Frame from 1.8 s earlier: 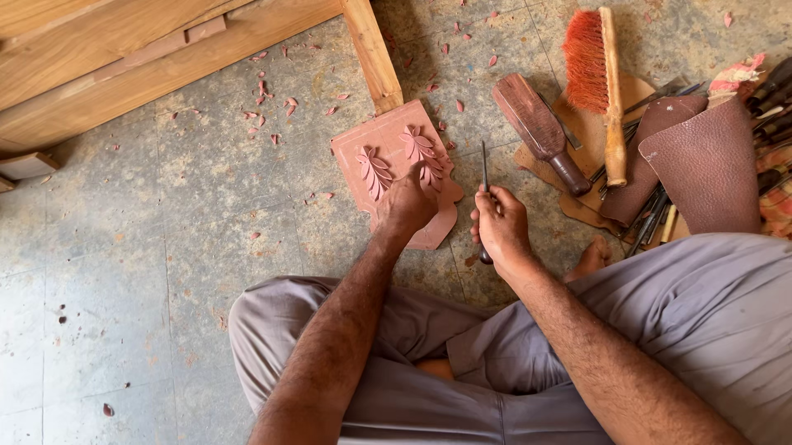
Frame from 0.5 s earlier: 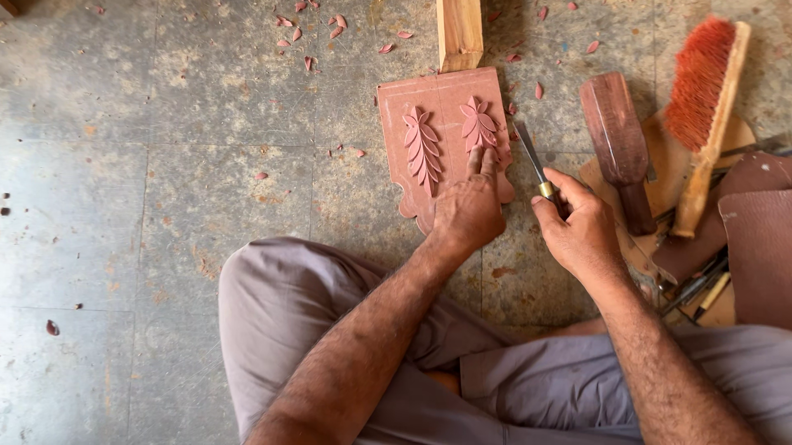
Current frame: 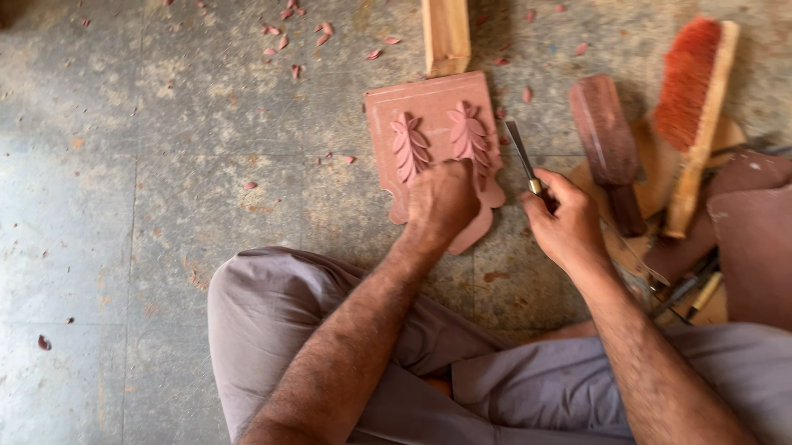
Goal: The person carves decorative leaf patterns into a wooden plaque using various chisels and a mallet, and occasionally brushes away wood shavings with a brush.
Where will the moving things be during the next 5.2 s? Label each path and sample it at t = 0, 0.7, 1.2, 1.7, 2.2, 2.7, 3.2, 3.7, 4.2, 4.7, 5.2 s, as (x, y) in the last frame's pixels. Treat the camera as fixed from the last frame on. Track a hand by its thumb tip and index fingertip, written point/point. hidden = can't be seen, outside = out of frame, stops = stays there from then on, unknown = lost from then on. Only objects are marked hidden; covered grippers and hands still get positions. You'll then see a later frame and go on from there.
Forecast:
chisel with dark wooden handle and brass ferrule: (533, 183) (591, 211) (598, 227) (592, 237) stops
wooden hand brush with orange bristles: (698, 117) (698, 117) (698, 117) (698, 117) (698, 117) (698, 117) (698, 117) (694, 87) (700, 81) (571, 109) (574, 126)
left hand: (462, 190)/(464, 183) (480, 217)/(481, 201) (466, 240)/(463, 215) (515, 303)/(506, 289) (569, 204)/(580, 200) (556, 203)/(563, 182) (546, 178)/(543, 140) (497, 212)/(495, 193) (453, 250)/(408, 200) (453, 241)/(399, 193) (459, 254)/(415, 219)
right hand: (526, 196)/(534, 174) (588, 193)/(578, 196) (589, 207)/(598, 210) (612, 199)/(626, 190) (609, 142)/(627, 134) (629, 118)/(639, 113) (628, 128)/(641, 121) (651, 150)/(687, 132) (639, 150)/(656, 128) (590, 184)/(605, 149) (595, 201)/(615, 167)

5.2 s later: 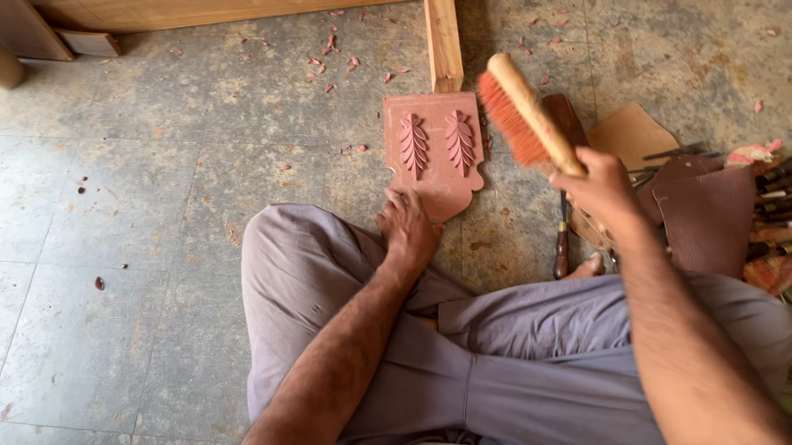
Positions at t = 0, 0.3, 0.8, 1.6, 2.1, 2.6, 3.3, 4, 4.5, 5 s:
wooden hand brush with orange bristles: (532, 121) (510, 243) (486, 177) (456, 177) (353, 87) (349, 110) (289, 222) (552, 22) (568, 18) (545, 102)
left hand: (443, 231)/(408, 199) (471, 297)/(459, 290) (481, 263)/(473, 260) (488, 261)/(483, 247) (483, 245)/(478, 233) (469, 246)/(465, 234) (463, 239)/(460, 227) (483, 243)/(480, 231) (485, 228)/(487, 224) (493, 251)/(491, 247)
right hand: (554, 184)/(568, 159) (573, 267)/(557, 236) (536, 219)/(537, 180) (508, 218)/(505, 187) (402, 131)/(404, 115) (400, 147)/(393, 125) (343, 194)/(336, 190) (596, 68)/(613, 48) (578, 55)/(582, 49) (547, 156)/(557, 151)

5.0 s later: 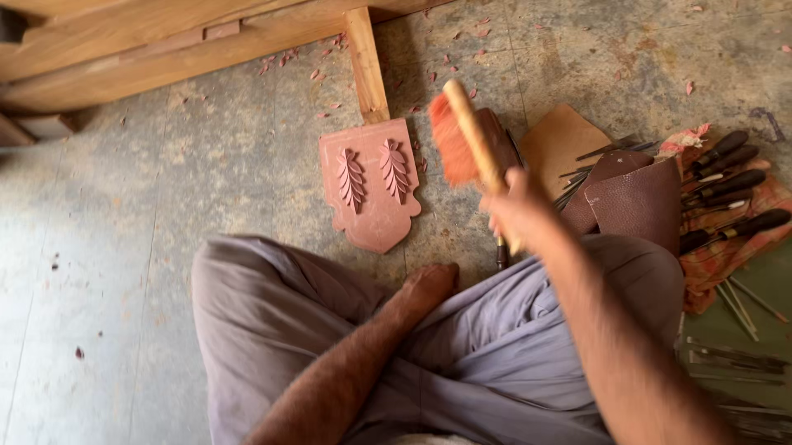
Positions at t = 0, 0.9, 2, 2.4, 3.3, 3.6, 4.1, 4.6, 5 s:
chisel with dark wooden handle and brass ferrule: (502, 250) (502, 250) (502, 250) (502, 250) (502, 250) (505, 258) (471, 252) (384, 244) (362, 214)
wooden hand brush with orange bristles: (473, 151) (453, 115) (482, 35) (557, 122) (563, 138) stops
left hand: (454, 287)/(453, 283) (376, 233)/(373, 204) (324, 191)/(324, 185) (322, 204)/(322, 193) (342, 240)/(333, 228) (346, 249)/(338, 232) (353, 252)/(345, 234) (400, 218)/(399, 227) (387, 186)/(395, 199)
right hand: (483, 200)/(494, 194) (442, 196)/(457, 163) (461, 66)/(467, 65) (563, 176)/(575, 126) (497, 242)/(520, 235) (508, 249)/(519, 239) (475, 233)/(493, 224) (409, 242)/(414, 232) (388, 241)/(399, 229)

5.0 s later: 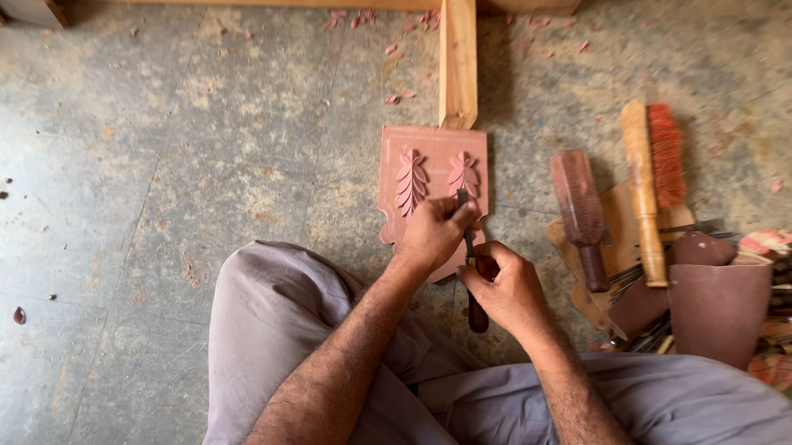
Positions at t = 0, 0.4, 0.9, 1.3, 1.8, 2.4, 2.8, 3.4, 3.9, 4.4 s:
chisel with dark wooden handle and brass ferrule: (471, 260) (465, 263) (509, 239) (521, 239) (528, 236) (508, 226) (484, 240) (484, 243) (491, 239) (475, 254)
left hand: (471, 208)/(473, 222) (466, 195)/(473, 214) (390, 158)/(393, 157) (346, 162)/(350, 162) (491, 294)/(479, 289) (468, 239)/(463, 220) (474, 232)/(469, 246) (474, 232)/(469, 245) (480, 225)/(478, 238) (471, 240)/(462, 255)
right hand: (461, 273)/(472, 259) (456, 276)/(465, 274) (495, 247)/(497, 248) (510, 258)/(519, 235) (515, 257)/(521, 234) (506, 248)/(511, 226) (492, 263)/(492, 236) (484, 260)/(486, 235) (496, 257)/(497, 234) (479, 271)/(480, 252)

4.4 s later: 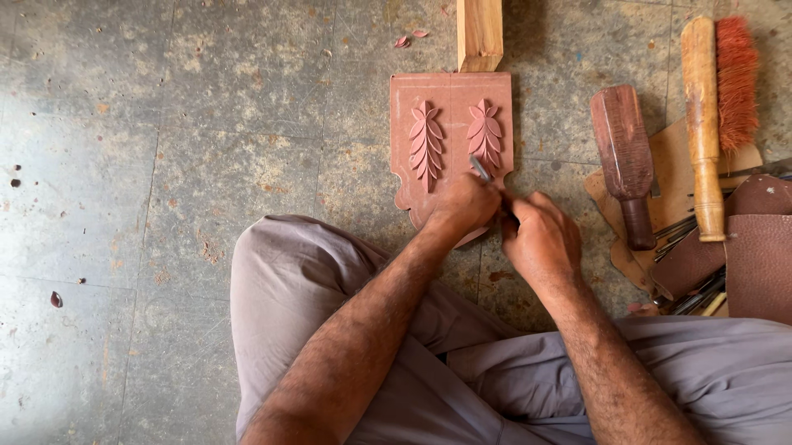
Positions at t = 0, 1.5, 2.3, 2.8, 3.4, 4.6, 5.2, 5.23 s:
chisel with dark wooden handle and brass ferrule: (502, 201) (473, 208) (504, 208) (491, 200) (491, 197) (502, 189) (498, 200) (498, 200)
left hand: (497, 185)/(487, 203) (462, 170)/(464, 183) (492, 174)/(489, 189) (486, 177)/(484, 194) (486, 176)/(483, 195) (489, 162)/(481, 180) (491, 176)/(489, 196) (491, 176)/(488, 196)
right hand: (507, 220)/(508, 199) (485, 242)/(477, 208) (507, 229)/(509, 205) (495, 218)/(499, 197) (497, 210)/(500, 194) (509, 201)/(507, 188) (503, 214)/(501, 199) (503, 214)/(501, 199)

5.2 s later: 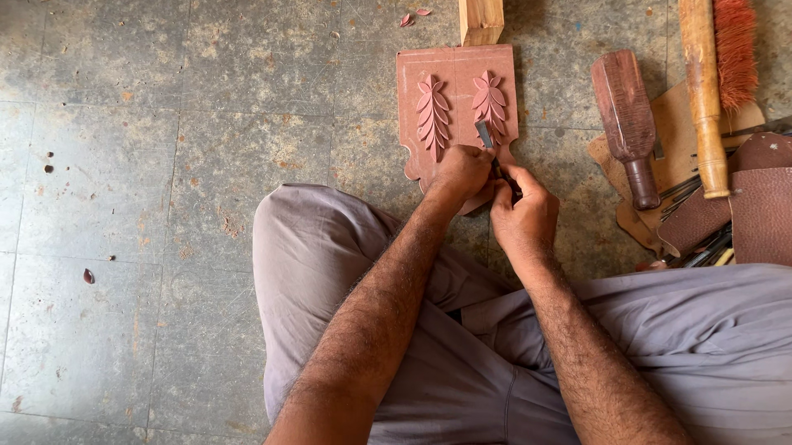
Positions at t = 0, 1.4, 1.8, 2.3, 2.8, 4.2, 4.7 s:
left hand: (492, 150)/(490, 170) (490, 143)/(490, 161) (492, 138)/(494, 154) (468, 141)/(466, 152) (488, 157)/(483, 171) (491, 138)/(486, 155) (493, 132)/(493, 148)
right hand: (503, 181)/(501, 167) (508, 176)/(508, 164) (513, 166)/(515, 155) (504, 190)/(504, 173) (500, 189)/(502, 173) (508, 168)/(506, 154) (505, 163)/(508, 151)

